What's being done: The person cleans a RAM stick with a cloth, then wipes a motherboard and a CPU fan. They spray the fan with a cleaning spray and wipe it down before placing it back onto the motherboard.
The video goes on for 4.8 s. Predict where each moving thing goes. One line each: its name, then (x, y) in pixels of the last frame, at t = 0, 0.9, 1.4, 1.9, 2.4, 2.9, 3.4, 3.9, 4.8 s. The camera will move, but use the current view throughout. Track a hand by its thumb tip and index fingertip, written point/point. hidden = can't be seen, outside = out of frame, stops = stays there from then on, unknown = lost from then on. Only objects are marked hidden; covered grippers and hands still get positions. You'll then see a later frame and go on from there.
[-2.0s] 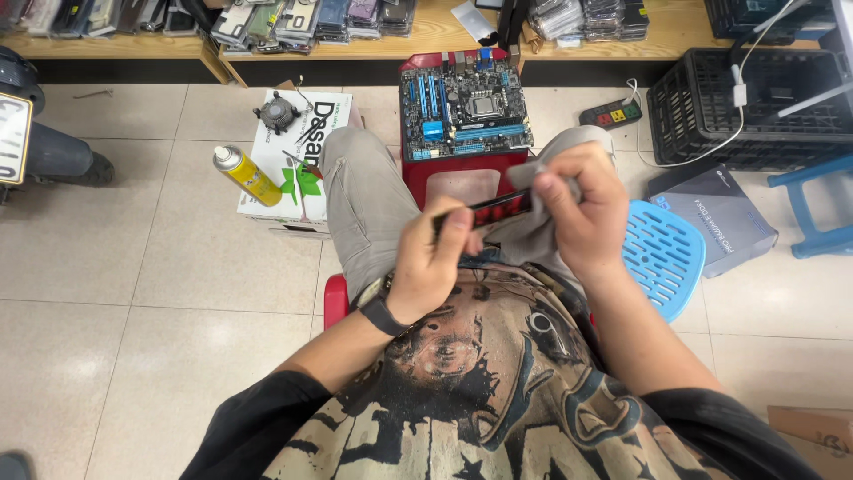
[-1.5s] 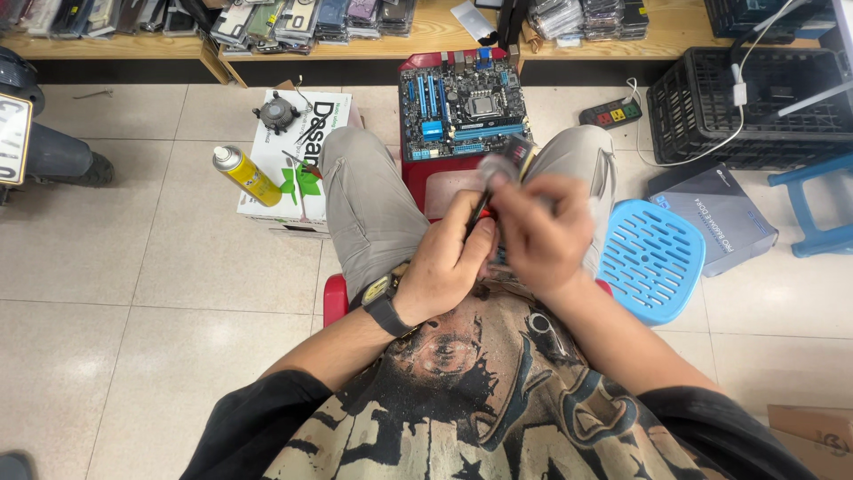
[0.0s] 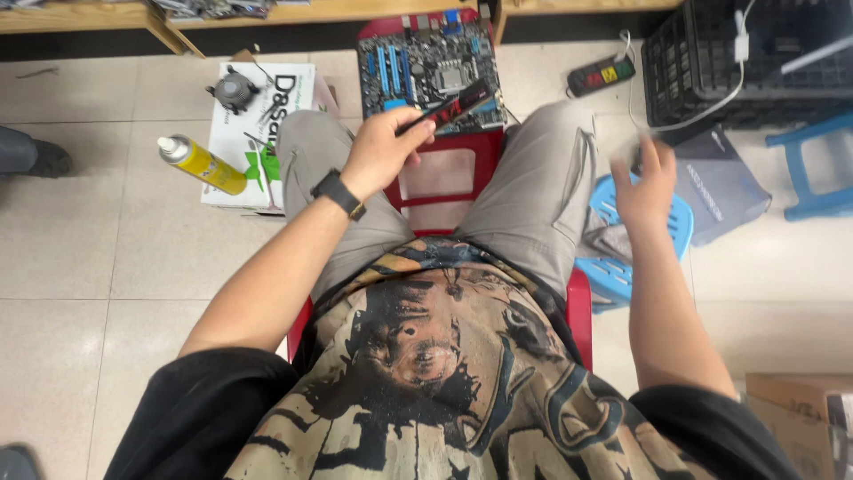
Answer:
left hand: (431, 121)/(429, 142) (422, 95)/(421, 96) (452, 64)/(471, 72) (401, 96)/(362, 72) (413, 113)/(370, 77) (414, 113)/(371, 79) (414, 115)/(370, 80) (416, 117)/(372, 81) (425, 111)/(369, 82)
right hand: (616, 160)/(643, 134) (475, 94)/(472, 88) (453, 66)/(439, 70) (497, 106)/(487, 109) (496, 101)/(489, 106) (494, 100)/(488, 106) (494, 100)/(488, 107) (499, 99)/(490, 107) (494, 104)/(486, 108)

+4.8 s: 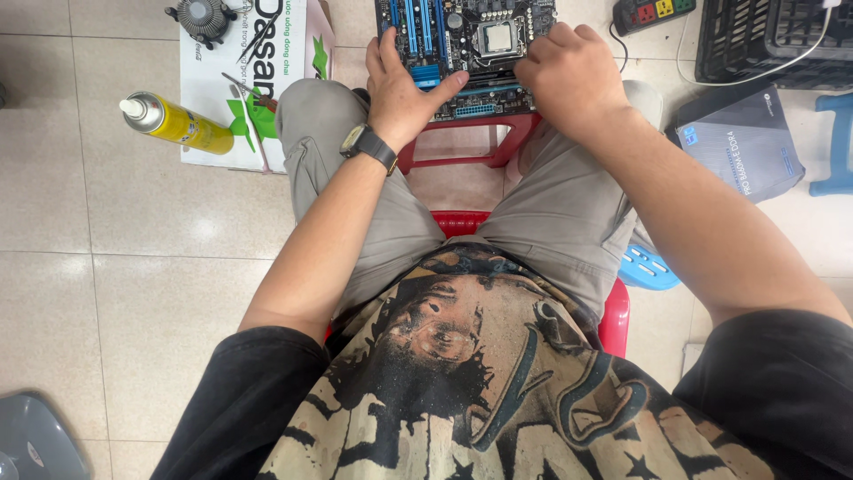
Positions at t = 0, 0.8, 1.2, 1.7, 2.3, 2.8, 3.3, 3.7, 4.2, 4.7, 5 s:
black and red RAM stick: (493, 80) (504, 77) (503, 78) (507, 77) (507, 78) (505, 75) (513, 73) (513, 73) (513, 73) (503, 82) (501, 82)
left hand: (462, 77)/(389, 28) (461, 78)/(369, 26) (463, 79)/(371, 36) (463, 79)/(373, 38) (462, 81)/(373, 39) (459, 80)/(371, 38) (452, 71)/(381, 48) (466, 96)/(394, 69) (459, 147)/(410, 114) stops
right hand: (549, 73)/(539, 80) (561, 41)/(575, 29) (538, 64)/(555, 41) (560, 41)/(555, 45) (544, 70)/(552, 68) (546, 61)/(550, 65) (572, 68)/(566, 80) (566, 70)/(559, 79) (507, 94)/(593, 13) (462, 109)/(549, 15) (469, 107)/(543, 14)

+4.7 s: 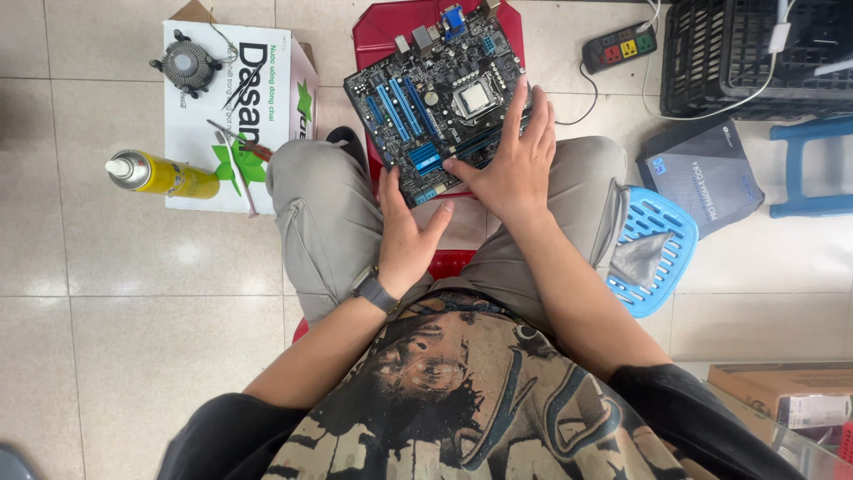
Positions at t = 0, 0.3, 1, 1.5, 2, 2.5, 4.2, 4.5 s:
black and red RAM stick: (482, 140) (481, 140) (478, 38) stops
black and blue motherboard: (441, 105) (440, 105) (457, 107) (452, 91) stops
round CPU fan with heatsink: (187, 64) (187, 64) (187, 64) (187, 64) (187, 64) (187, 64) (191, 62) (178, 5)
left hand: (448, 204)/(394, 169) (446, 205)/(394, 170) (408, 144)/(349, 113) (429, 198)/(386, 167) (396, 202)/(393, 178) (333, 177)/(314, 143) (230, 90)/(166, 38) (223, 27)/outside
right hand: (445, 162)/(523, 83) (451, 160)/(517, 84) (521, 95)/(563, 85) (538, 40)/(554, 29) (619, 66)/(636, 45) (564, 243)/(625, 195) unknown

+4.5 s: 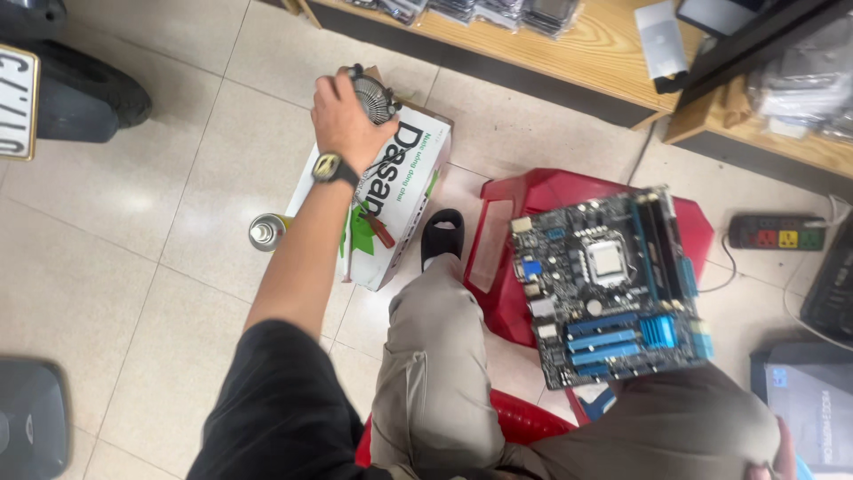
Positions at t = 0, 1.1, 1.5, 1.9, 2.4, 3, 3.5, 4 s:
round CPU fan with heatsink: (367, 101) (612, 292) (601, 280) stops
yellow spray can: (271, 232) (271, 232) (271, 232) (271, 232) (271, 232) (245, 274) outside outside
left hand: (395, 124)/(345, 74) (604, 347)/(648, 266) (603, 332)/(648, 248) (568, 346)/(594, 251) (286, 242)/(204, 219) (229, 265)/(159, 264) outside outside
right hand: outside/(823, 436) (729, 474)/(760, 460) (732, 475)/(760, 461) outside/(774, 454) outside/(693, 448) outside outside outside

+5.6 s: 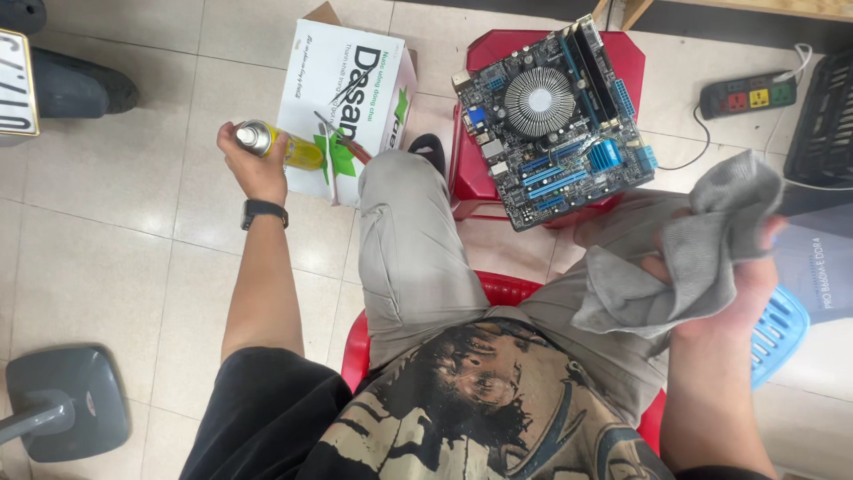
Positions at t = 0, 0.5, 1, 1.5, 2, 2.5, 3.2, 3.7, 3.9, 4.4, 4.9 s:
grey cloth: (686, 249) (653, 250) (660, 274) (655, 288) (666, 266) (564, 260) (525, 319) (546, 415) (520, 462) outside outside
round CPU fan with heatsink: (538, 101) (538, 101) (538, 98) (537, 83) (522, 170) (528, 232) (520, 287) (510, 398) (515, 411) (511, 440) (488, 441)
left hand: (284, 136)/(232, 125) (394, 116)/(335, 80) (548, 148)/(527, 69) (541, 127)/(521, 55) (469, 186)/(529, 129) (479, 191)/(542, 173) (467, 247)/(538, 233) (466, 356)/(543, 337) (466, 377)/(543, 360) (451, 413)/(542, 398) (432, 418)/(521, 399)
right hand: (783, 225)/(708, 213) (702, 212)/(673, 209) (705, 243)/(686, 243) (705, 260)/(683, 246) (721, 249)/(695, 259) (537, 268)/(545, 219) (515, 331)/(515, 294) (528, 397)/(531, 360) (521, 434)/(503, 416) (517, 463)/(518, 432) (500, 453)/(490, 426)

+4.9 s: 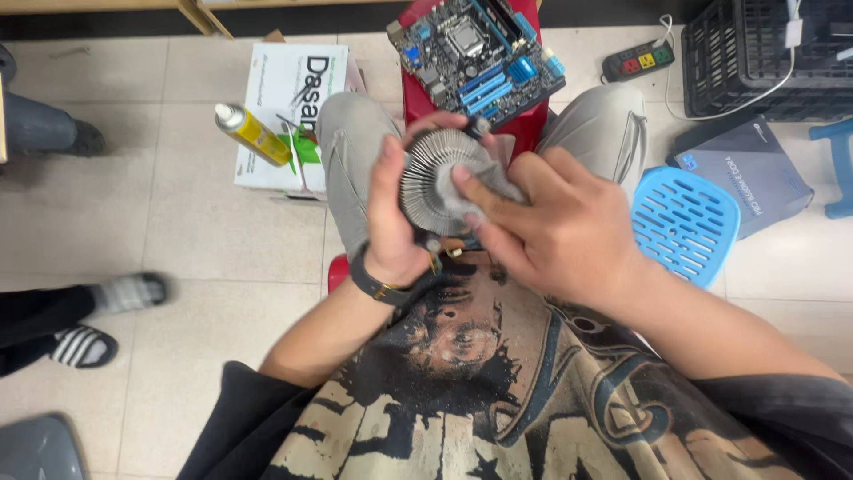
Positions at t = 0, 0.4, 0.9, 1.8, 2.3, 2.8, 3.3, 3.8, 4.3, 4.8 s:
grey cloth: (480, 191) (466, 199) (455, 179) (464, 185) (454, 207) (536, 139) (539, 183) (703, 169) (649, 141) (649, 141)
round CPU fan with heatsink: (446, 180) (439, 183) (433, 170) (439, 179) (446, 177) (450, 183) (454, 201) (436, 155) (443, 89) (475, 85)
left hand: (393, 146)/(464, 130) (380, 145)/(446, 130) (369, 140)/(441, 123) (378, 139)/(446, 127) (391, 141)/(453, 128) (382, 149)/(463, 114) (436, 202)/(465, 139) (416, 119)/(450, 124) (478, 109)/(412, 50) (478, 118)/(475, 25)
right hand: (464, 220)/(451, 192) (451, 230)/(450, 188) (445, 206)/(438, 179) (478, 200)/(448, 175) (490, 209)/(454, 178) (575, 153)/(551, 119) (553, 165)/(552, 120) (715, 123)/(726, 153) (651, 119)/(674, 99) (484, 84)/(491, 43)

